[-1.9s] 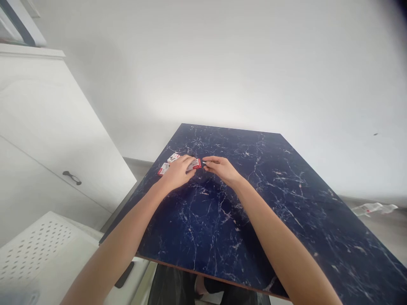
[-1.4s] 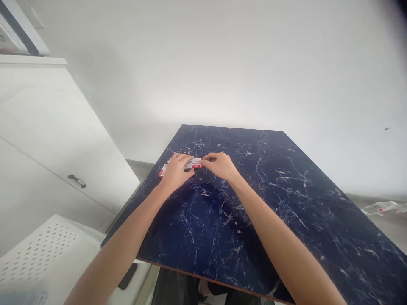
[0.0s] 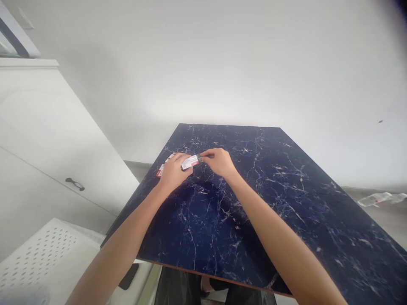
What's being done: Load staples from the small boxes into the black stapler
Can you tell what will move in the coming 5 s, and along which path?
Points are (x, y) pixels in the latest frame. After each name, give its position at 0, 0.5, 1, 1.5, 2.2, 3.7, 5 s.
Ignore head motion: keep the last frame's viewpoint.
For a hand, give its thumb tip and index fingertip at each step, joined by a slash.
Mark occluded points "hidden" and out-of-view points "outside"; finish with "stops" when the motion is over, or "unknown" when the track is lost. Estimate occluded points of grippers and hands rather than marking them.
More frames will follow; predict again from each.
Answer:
red and white staple box: (189, 163) (191, 162) (190, 159) (191, 159) (187, 158) (181, 174) (181, 174)
left hand: (189, 166)/(192, 158) (192, 166)/(193, 156) (192, 165)/(191, 154) (191, 164)/(190, 153) (191, 163)/(189, 151) (243, 210)/(250, 207) (178, 167)/(174, 154)
right hand: (204, 158)/(201, 158) (205, 155)/(205, 154) (205, 154)/(203, 150) (201, 154)/(198, 154) (194, 156)/(189, 155) (227, 223)/(221, 184) (226, 213)/(223, 183)

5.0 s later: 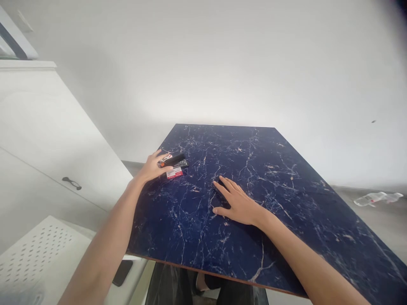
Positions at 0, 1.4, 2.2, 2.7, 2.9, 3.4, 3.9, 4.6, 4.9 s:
black stapler with orange button: (175, 162) (215, 184) (221, 186) stops
red and white staple box: (174, 173) (174, 173) (174, 173) (215, 192) (216, 184) (220, 186) (214, 180) (205, 177) (207, 182)
small white box with picture: (166, 158) (210, 177) stops
left hand: (172, 165)/(168, 153) (201, 181)/(203, 182) (195, 196)/(193, 188) (206, 198)/(208, 187) (212, 192)/(211, 179) (210, 187)/(213, 180) (207, 180)/(206, 174) (200, 177)/(201, 168) (206, 185)/(207, 169)
right hand: (215, 209)/(215, 180) (229, 193)/(224, 182) (253, 183)/(249, 177) (228, 194)/(224, 187) (229, 186)/(225, 184) (223, 187)/(222, 180) (230, 180)/(228, 174) (228, 184)/(225, 181) (224, 185)/(221, 188)

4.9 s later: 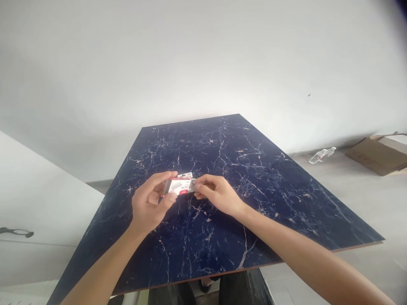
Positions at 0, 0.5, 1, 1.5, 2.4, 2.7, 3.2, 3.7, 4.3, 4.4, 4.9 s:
black stapler with orange button: (183, 192) (183, 192) (183, 192) (183, 192) (183, 192) (183, 192) (183, 192) (187, 187) (184, 187) (182, 186) (175, 186)
red and white staple box: (181, 186) (180, 183) (182, 176) (189, 183) (189, 185) (188, 189) (217, 248) (194, 209) stops
strip of metal staples: (194, 185) (194, 182) (197, 179) hidden hidden hidden (216, 170) (222, 169) (216, 175) (220, 173) (204, 175)
left hand: (175, 192)/(171, 175) (171, 183)/(171, 172) (174, 181)/(172, 175) (181, 190)/(179, 181) (185, 191)/(183, 182) (186, 205)/(188, 179) (214, 240)/(222, 219) (189, 197)/(194, 183) (181, 191)/(184, 181) (178, 190)/(181, 180) (175, 187)/(177, 179)
right hand: (196, 185)/(195, 189) (195, 190)/(197, 194) (201, 182)/(205, 187) (201, 175)/(201, 181) (201, 184)/(193, 180) (196, 187)/(190, 176) (217, 172)/(214, 169) (220, 171)/(217, 169) (214, 178)/(209, 176) (215, 176)/(213, 171) (203, 181)/(200, 176)

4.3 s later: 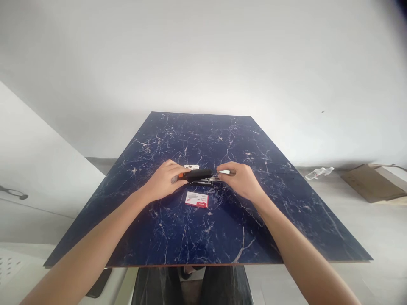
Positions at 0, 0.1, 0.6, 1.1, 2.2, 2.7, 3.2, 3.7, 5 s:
black stapler with orange button: (197, 176) (194, 175) (189, 173) (187, 173) (193, 174) (188, 175) stops
strip of metal staples: (224, 172) (227, 170) (212, 170) (213, 171) (206, 175) (206, 177) (205, 177) (207, 177) hidden
left hand: (186, 181)/(190, 171) (183, 180)/(187, 170) (180, 176)/(183, 169) (180, 177)/(183, 168) (194, 179)/(197, 173) (174, 164)/(177, 160) (177, 167)/(180, 165) (177, 167)/(181, 166) (179, 180)/(182, 164)
right hand: (221, 175)/(216, 171) (223, 172)/(220, 168) (210, 175)/(207, 169) (209, 175)/(208, 172) (209, 177)/(208, 178) (209, 178)/(207, 177) (208, 179)/(206, 177) (209, 178)/(205, 176) (218, 176)/(220, 176)

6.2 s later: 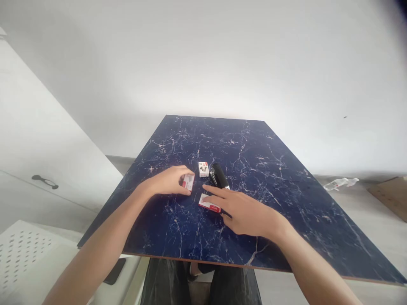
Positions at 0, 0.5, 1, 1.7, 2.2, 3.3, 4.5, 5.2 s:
black stapler with orange button: (219, 176) (219, 176) (219, 176) (218, 181) (219, 180) (220, 181) (304, 163) (308, 168)
red and white staple box: (211, 203) (209, 204) (198, 191) (209, 189) (208, 189) (209, 189) (296, 171) (295, 174)
red and white staple box: (188, 182) (191, 193) (188, 194) (203, 193) (205, 192) (206, 192) (293, 172) (289, 173)
small white box with picture: (203, 169) (203, 169) (203, 169) (203, 169) (203, 169) (207, 172) (292, 161) (288, 161)
left hand: (190, 192)/(196, 175) (190, 203)/(201, 178) (189, 207)/(198, 170) (211, 202)/(213, 181) (215, 205)/(213, 184) (207, 205)/(211, 168) (299, 184)/(286, 152) (213, 198)/(215, 177)
right hand: (227, 212)/(204, 202) (220, 209)/(210, 206) (197, 199)/(197, 189) (219, 183)/(217, 178) (218, 183)/(217, 178) (220, 182)/(217, 176) (305, 166)/(305, 163) (216, 201)/(215, 174)

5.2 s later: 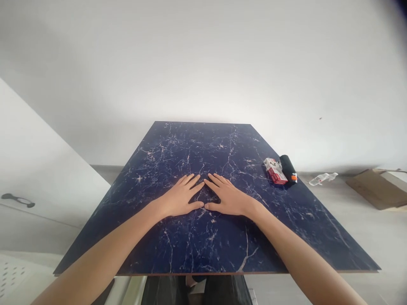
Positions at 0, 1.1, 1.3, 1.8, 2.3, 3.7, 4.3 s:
black stapler with orange button: (288, 169) (288, 169) (288, 169) (288, 169) (282, 165) (165, 167) (168, 168)
red and white staple box: (277, 175) (277, 175) (277, 175) (273, 174) (270, 173) hidden hidden
small white box with picture: (271, 164) (271, 164) (271, 164) (268, 162) (266, 162) (162, 159) (163, 160)
right hand: (206, 207)/(205, 179) (205, 206)/(205, 179) (205, 206)/(205, 179) (247, 161)/(248, 150) (277, 168)/(280, 169) (177, 165)/(169, 162) (192, 162)/(186, 161)

